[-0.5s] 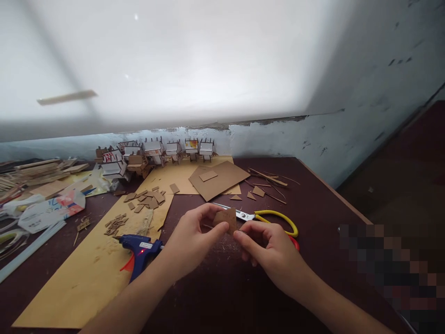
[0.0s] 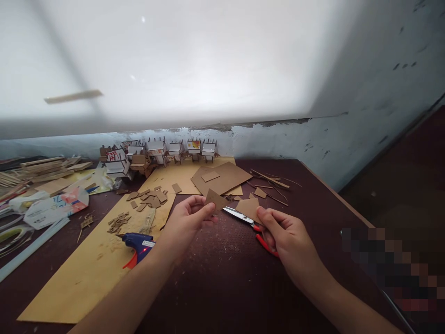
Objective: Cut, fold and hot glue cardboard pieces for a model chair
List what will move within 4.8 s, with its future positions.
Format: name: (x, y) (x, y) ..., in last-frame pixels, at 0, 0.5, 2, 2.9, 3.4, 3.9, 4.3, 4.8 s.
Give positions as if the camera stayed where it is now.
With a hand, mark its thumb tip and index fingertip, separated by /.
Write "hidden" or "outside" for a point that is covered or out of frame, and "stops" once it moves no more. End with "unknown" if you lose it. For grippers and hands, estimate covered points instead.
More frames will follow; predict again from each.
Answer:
cardboard chair side piece: (216, 200) (218, 219) (235, 242) (230, 238) (219, 247) (208, 257) (211, 255) (207, 245)
cardboard chair side piece: (248, 209) (235, 224) (232, 244) (232, 244) (233, 241) (233, 238) (234, 235) (244, 226)
small cardboard rectangle: (210, 175) (210, 175) (247, 221) (247, 223) (238, 238) (227, 252) stops
left hand: (219, 204)/(212, 205) (208, 221)/(216, 223) (225, 231)/(235, 236) (223, 229)/(233, 234) (212, 239)/(224, 244) (197, 247)/(211, 255) (204, 261)/(214, 256) (196, 241)/(205, 245)
right hand: (256, 205)/(261, 232) (242, 222)/(249, 240) (251, 217)/(247, 220) (248, 221)/(241, 219) (244, 240)/(238, 220) (243, 243)/(232, 239) (247, 245)/(235, 224) (249, 233)/(254, 242)

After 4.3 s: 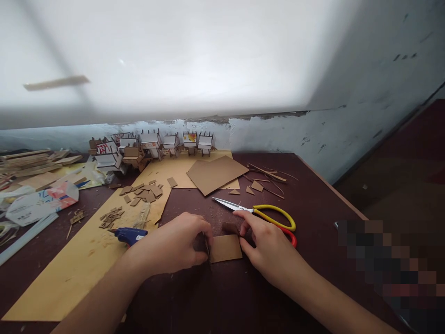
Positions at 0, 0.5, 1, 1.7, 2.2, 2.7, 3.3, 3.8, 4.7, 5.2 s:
cardboard chair side piece: (207, 248) (203, 238) (200, 239) hidden hidden (218, 278) (219, 279) (218, 279) (219, 274) (220, 273)
cardboard chair side piece: (231, 228) (242, 218) (252, 240) (202, 151) (190, 166) (191, 170) (226, 166) (233, 165) (220, 167) (225, 153)
small cardboard rectangle: (225, 248) (225, 248) (226, 240) (169, 167) (156, 170) stops
large cardboard sheet: (217, 173) (217, 173) (217, 173) (217, 173) (217, 173) (217, 173) (211, 174) (208, 177) (199, 179) (190, 164)
left hand: (200, 254)/(210, 249) (193, 234)/(202, 238) (188, 231)/(189, 238) (208, 241)/(201, 255) (221, 241)/(208, 256) (224, 244)/(211, 257) (227, 245)/(213, 257) (227, 245)/(212, 258) (227, 239)/(212, 253) (227, 241)/(212, 254)
right hand: (244, 237)/(232, 217) (246, 226)/(252, 234) (236, 244)/(242, 250) (196, 152)/(199, 151) (187, 168)/(190, 164) (189, 173)/(191, 169) (222, 165)/(224, 162) (233, 163)/(237, 161) (219, 162)/(223, 160) (218, 149)/(221, 150)

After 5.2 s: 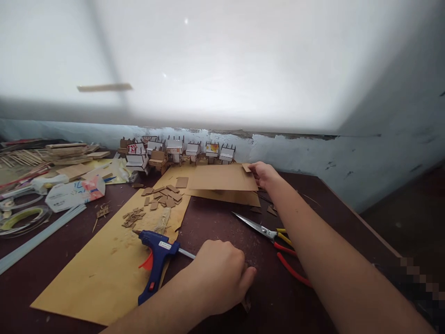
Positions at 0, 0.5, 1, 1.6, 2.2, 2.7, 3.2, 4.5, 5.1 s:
cardboard chair side piece: (247, 168) (234, 177) (223, 179) (216, 177) (210, 175) hidden hidden (276, 165) (254, 190)
notched cardboard sheet: hidden (214, 188) (214, 188) (214, 188) (208, 189) (203, 189) (212, 181) (262, 185) (263, 214)
left hand: (256, 267)/(235, 277) (256, 264)/(235, 276) (255, 264)/(235, 275) (243, 249)/(227, 254) (220, 225)/(210, 228) (218, 223)/(208, 228) (221, 224)/(211, 233) (226, 232)/(217, 239) (230, 236)/(220, 246)
right hand: (241, 164)/(243, 165) (231, 172)/(234, 171) (224, 176)/(227, 174) (218, 176)/(223, 173) (209, 176)/(211, 172) (212, 175)/(214, 170) (216, 172)/(219, 169) (272, 169)/(276, 166) (253, 194)/(253, 190)

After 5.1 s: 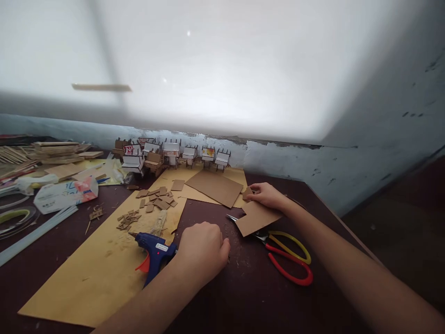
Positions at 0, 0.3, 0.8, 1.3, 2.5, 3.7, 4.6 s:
cardboard chair side piece: (248, 194) (249, 190) (250, 194) (253, 195) (271, 210) (287, 194) (282, 208)
notched cardboard sheet: (256, 216) (255, 215) (258, 212) (260, 214) (258, 218) (280, 206) (266, 213)
right hand: (246, 197)/(246, 194) (246, 195)/(246, 192) (251, 195)/(250, 191) (253, 197)/(252, 194) (271, 212)/(274, 213) (288, 197)/(293, 199) (282, 207)/(287, 211)

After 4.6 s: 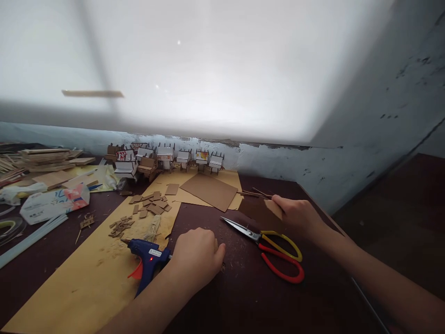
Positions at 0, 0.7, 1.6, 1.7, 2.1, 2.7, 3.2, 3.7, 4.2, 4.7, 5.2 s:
cardboard chair side piece: hidden hidden hidden hidden hidden (228, 233) (231, 238) (238, 245) (238, 242) (239, 243) (246, 242)
cardboard chair side piece: (274, 208) (285, 208) (265, 184) (267, 182) (293, 172) (283, 237) (266, 250) (268, 251) (266, 242) stops
notched cardboard sheet: (259, 213) (272, 210) (260, 194) (260, 193) (277, 181) (271, 269) (260, 278) stops
left hand: (221, 242)/(212, 257) (221, 243)/(212, 258) (221, 243)/(211, 258) (221, 243)/(211, 257) (224, 242)/(213, 256) (231, 223)/(224, 238) (234, 232)/(231, 235) (244, 245)/(244, 252) (247, 243)/(244, 249) (248, 243)/(247, 249) (245, 241)/(249, 240)
right hand: (275, 208)/(279, 211) (284, 208)/(292, 210) (268, 194)/(271, 188) (268, 192)/(272, 187) (286, 181)/(289, 178) (270, 232)/(283, 255) (258, 245)/(256, 256) (264, 252)/(261, 262) (263, 236)/(261, 242) (263, 240)/(259, 239) (265, 238)/(265, 240)

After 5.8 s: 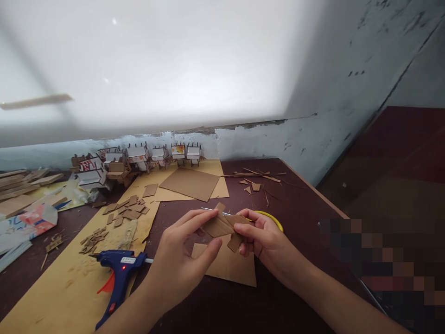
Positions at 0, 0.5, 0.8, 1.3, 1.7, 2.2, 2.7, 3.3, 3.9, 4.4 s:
cardboard chair side piece: (216, 224) (216, 225) (217, 226) (216, 226) (217, 226) (217, 226) (216, 226) (219, 233) (213, 226) (213, 226)
left hand: (216, 237)/(222, 212) (213, 235)/(223, 213) (214, 238)/(224, 215) (213, 238)/(222, 215) (214, 238)/(222, 215) (213, 238)/(222, 214) (213, 238)/(222, 215) (215, 230)/(217, 227) (213, 227)/(206, 201) (213, 227)/(207, 205)
right hand: (233, 223)/(238, 223) (232, 223)/(237, 223) (231, 224)/(235, 224) (231, 224)/(234, 226) (231, 225)/(235, 226) (231, 226)/(233, 227) (231, 227)/(234, 227) (231, 226)/(231, 225) (227, 231)/(222, 231) (228, 229)/(224, 231)

